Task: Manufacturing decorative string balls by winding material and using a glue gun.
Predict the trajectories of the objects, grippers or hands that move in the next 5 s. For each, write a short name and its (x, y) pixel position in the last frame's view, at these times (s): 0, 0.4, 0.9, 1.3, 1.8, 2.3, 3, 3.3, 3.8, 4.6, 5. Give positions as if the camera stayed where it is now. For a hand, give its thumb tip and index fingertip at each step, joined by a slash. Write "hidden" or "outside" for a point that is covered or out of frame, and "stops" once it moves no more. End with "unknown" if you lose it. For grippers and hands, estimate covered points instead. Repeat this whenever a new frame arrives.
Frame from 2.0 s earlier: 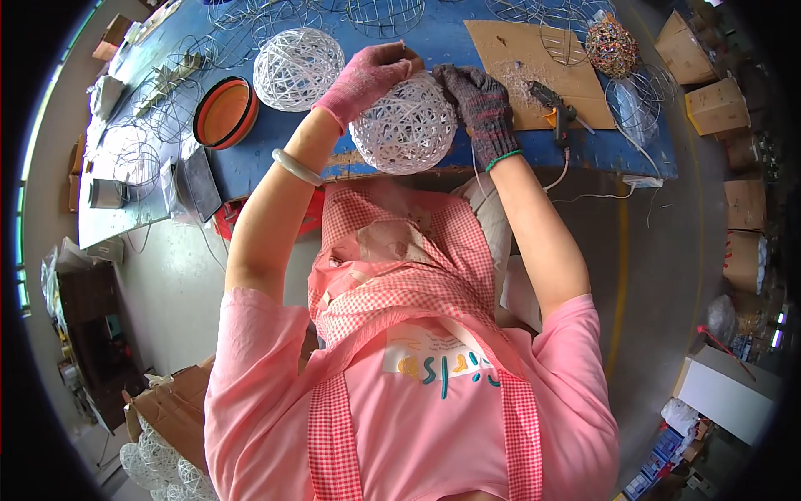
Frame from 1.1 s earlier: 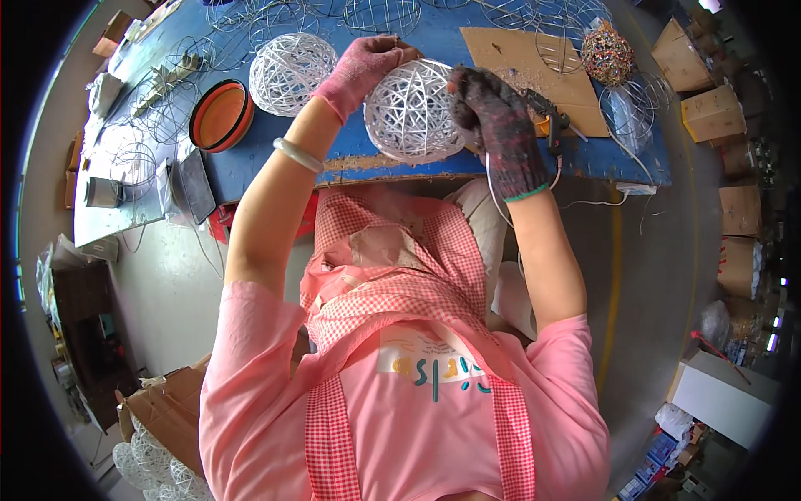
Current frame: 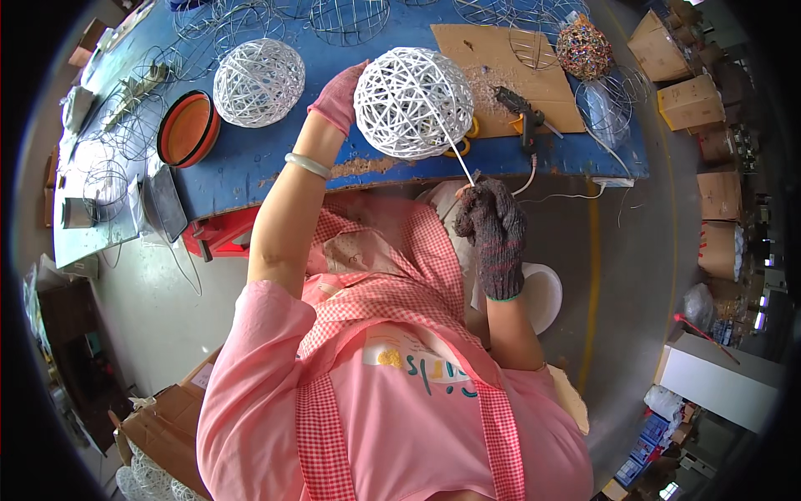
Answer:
white woven string ball: (413, 103) (405, 93) (420, 100) (416, 109) (404, 116) (393, 121) (389, 120) (389, 118) (383, 122) (391, 123) (395, 127)
white winding cord: (462, 164) (458, 161) (469, 145) (488, 173) (515, 218) (507, 212) (504, 222) (503, 227) (500, 236) (460, 248) (447, 218)
left hand: (377, 59)/(397, 62) (364, 62)/(385, 59) (376, 72)/(397, 66) (384, 66)/(406, 67) (406, 55)/(420, 59) (407, 61)/(417, 65) (415, 56)/(408, 68) (421, 93)/(405, 64) (403, 84)/(406, 67) (406, 58)/(422, 67) (399, 59)/(431, 74)
right hand: (479, 196)/(469, 190) (479, 189)/(467, 190) (462, 151)/(455, 160) (480, 153)/(474, 148) (439, 165)/(430, 148) (429, 172)/(421, 160) (420, 170)/(417, 159) (404, 166)/(389, 153) (430, 138)/(428, 121) (429, 105)/(435, 99) (450, 115)/(451, 109)

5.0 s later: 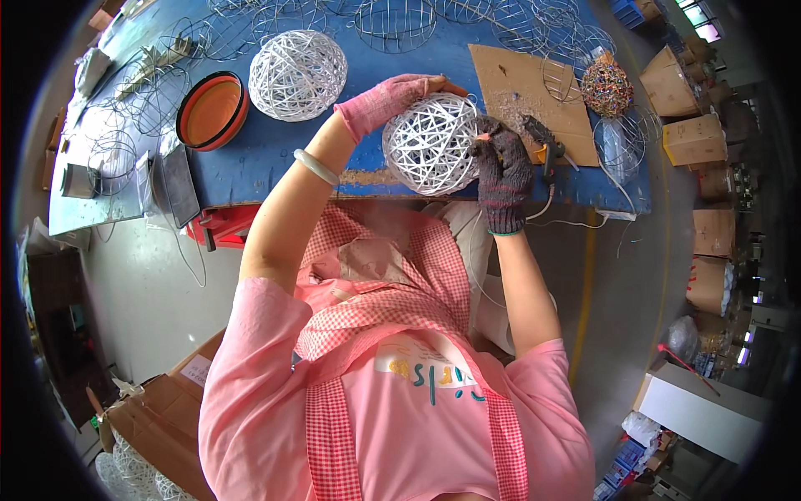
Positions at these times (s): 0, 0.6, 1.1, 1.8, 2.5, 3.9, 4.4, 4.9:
white woven string ball: (433, 143) (445, 144) (452, 145) (449, 147) (451, 154) (434, 150) (428, 159) (417, 144)
white winding cord: (473, 238) (483, 230) (478, 185) (496, 245) (530, 223) (513, 230) (497, 246) (494, 244)
left hand: (449, 78)/(472, 96) (486, 124)/(489, 98) (499, 119)/(495, 102) (484, 94)/(484, 91) (471, 166)/(486, 99) (469, 132)/(464, 105) (477, 137)/(464, 120) (465, 125)/(457, 115)
right hand: (488, 140)/(489, 134) (511, 139)/(509, 134) (503, 183)/(513, 171) (487, 109)/(495, 107) (502, 103)/(505, 103) (472, 110)/(482, 118) (477, 134)/(481, 142) (476, 147)/(466, 157)

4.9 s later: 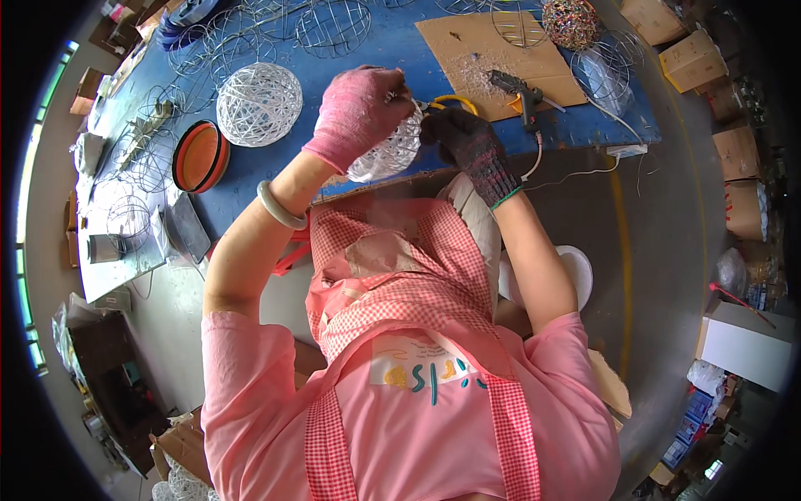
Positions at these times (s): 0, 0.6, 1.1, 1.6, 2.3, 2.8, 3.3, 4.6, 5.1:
white woven string ball: (374, 133) (386, 119) (385, 114) (395, 124) (391, 148) (384, 134) (378, 108) (392, 92) (388, 130)
white winding cord: (488, 210) (480, 207) (482, 207) (451, 111) (479, 145) (470, 138) (445, 137) hidden (534, 188)
left hand: (414, 100)/(405, 93) (396, 75)/(402, 74) (390, 71)/(390, 70) (369, 60)/(386, 64) (371, 81)/(377, 88) (341, 83)/(372, 67) (390, 113)/(379, 86) (368, 104)/(373, 75) (389, 67)/(395, 73)
right hand: (436, 118)/(432, 131) (420, 128)/(412, 115) (410, 107)/(411, 100) (473, 151)/(470, 141) (527, 165)/(508, 170) (510, 168)/(487, 167) (471, 163)/(455, 167) (450, 120)/(441, 127) (447, 152)/(426, 129)

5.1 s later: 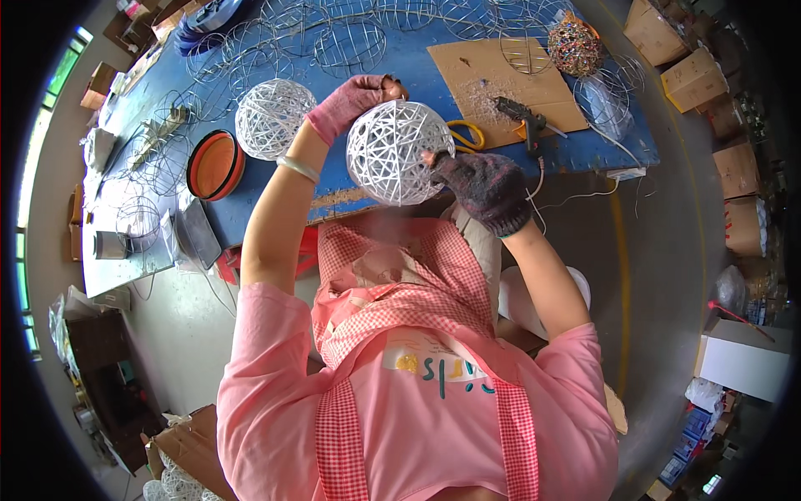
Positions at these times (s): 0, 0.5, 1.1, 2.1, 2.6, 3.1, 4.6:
white woven string ball: (399, 152) (388, 154) (391, 155) (386, 161) (384, 162) stops
white winding cord: (536, 210) (509, 181) (525, 232) (521, 259) (523, 245) (460, 158) (369, 215)
left hand: (403, 91)/(408, 97) (399, 95)/(409, 100) (393, 125)/(407, 105) (407, 143)/(399, 115) (395, 158)/(391, 129) (387, 151)/(386, 134) (394, 154)/(392, 130)
right hand: (455, 174)/(437, 153) (436, 191)/(413, 180) (427, 133)/(418, 120) (410, 130)/(409, 114) (420, 125)/(423, 114) (433, 98)/(416, 104) (412, 125)/(415, 138)

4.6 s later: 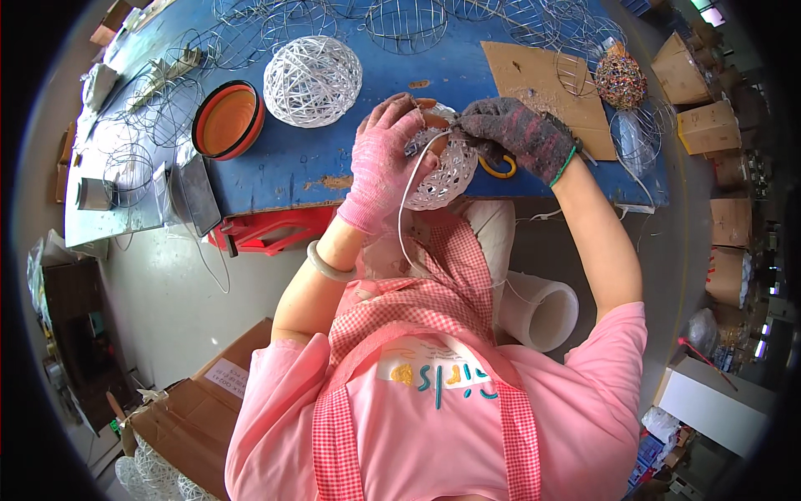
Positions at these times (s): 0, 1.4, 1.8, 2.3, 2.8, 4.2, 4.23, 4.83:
white winding cord: (403, 207) (433, 209) (447, 235) (476, 231) (476, 239) (541, 171) (542, 177) (463, 246)
right hand: (470, 122)/(468, 136) (474, 152)/(467, 126) (442, 202)/(439, 188) (416, 223)/(411, 210) (418, 232)/(419, 208) (470, 161)/(479, 168) (474, 168)/(477, 179) (406, 228)/(415, 226)

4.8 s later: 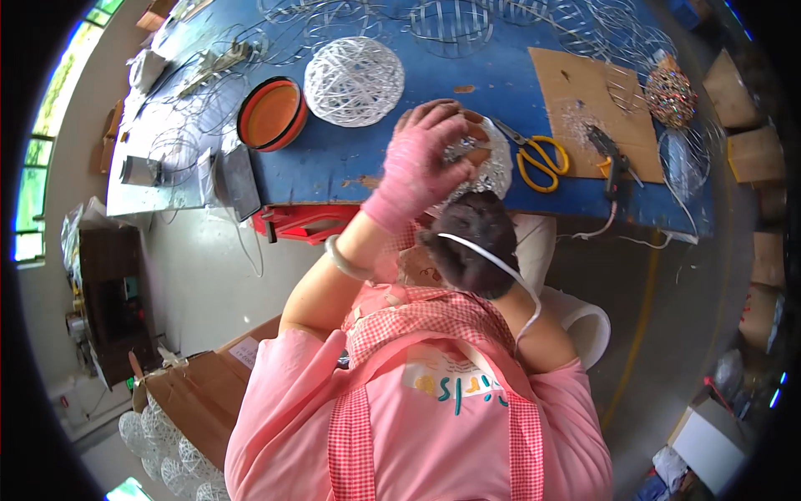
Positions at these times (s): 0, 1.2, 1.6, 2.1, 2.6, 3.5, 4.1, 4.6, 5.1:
white winding cord: (496, 259) (480, 220) stops
yellow-handled scissors: (532, 153) (531, 147) (542, 163) (522, 172) (516, 165) (534, 142) (515, 158) stops
hot glue gun: (608, 150) (608, 150) (608, 150) (608, 150) (608, 150) (608, 150) (609, 149) (613, 146) (544, 151)
left hand: (480, 158)/(483, 132) (458, 137)/(469, 119) (444, 129)/(464, 113) (443, 128)/(462, 113) (445, 131)/(467, 115) (458, 128)/(461, 116) (468, 164)/(457, 119) (440, 138)/(456, 120) (437, 139)/(449, 112)
right hand: (435, 237)/(444, 235) (546, 161)/(556, 144) (554, 179)/(570, 145) (539, 193)/(558, 151) (535, 184)/(550, 141) (540, 147)/(553, 140) (614, 160)/(629, 176) (609, 165)/(624, 168) (544, 193)/(548, 174)

